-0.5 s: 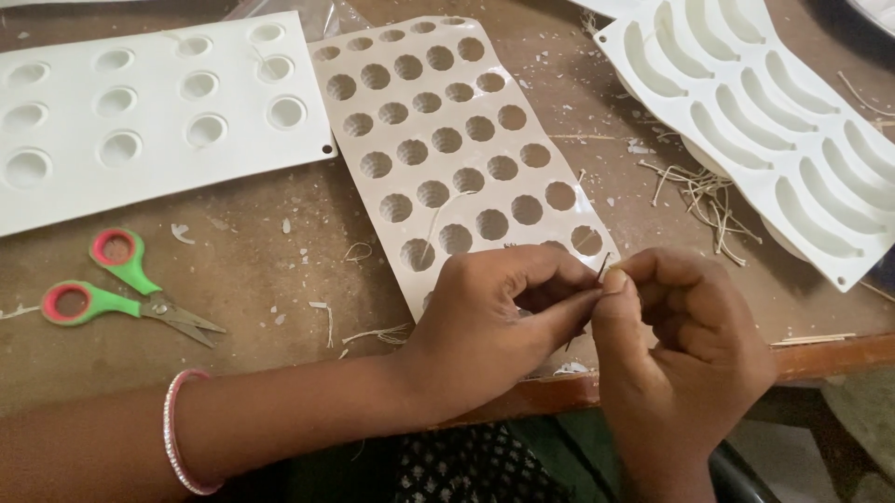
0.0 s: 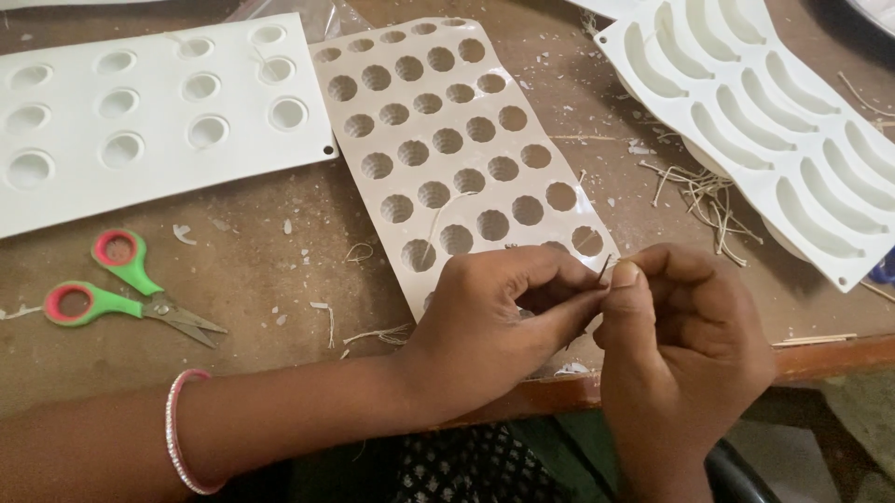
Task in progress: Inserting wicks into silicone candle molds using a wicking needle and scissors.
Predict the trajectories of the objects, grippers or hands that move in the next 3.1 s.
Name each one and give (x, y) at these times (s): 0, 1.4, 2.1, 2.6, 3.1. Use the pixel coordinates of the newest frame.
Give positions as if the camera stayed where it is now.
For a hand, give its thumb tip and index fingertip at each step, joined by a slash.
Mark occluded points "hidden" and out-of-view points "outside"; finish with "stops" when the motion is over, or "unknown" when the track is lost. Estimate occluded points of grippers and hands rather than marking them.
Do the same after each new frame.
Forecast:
thin metal wicking needle: (601, 272) (588, 284) (588, 283) (550, 297) (561, 244)
left hand: (601, 298)/(600, 303) (591, 272)/(588, 276) (597, 274)/(597, 278) (553, 255)/(588, 242) (573, 255)/(599, 229)
right hand: (630, 264)/(638, 259) (602, 299)/(611, 281) (609, 296)/(603, 281) unknown

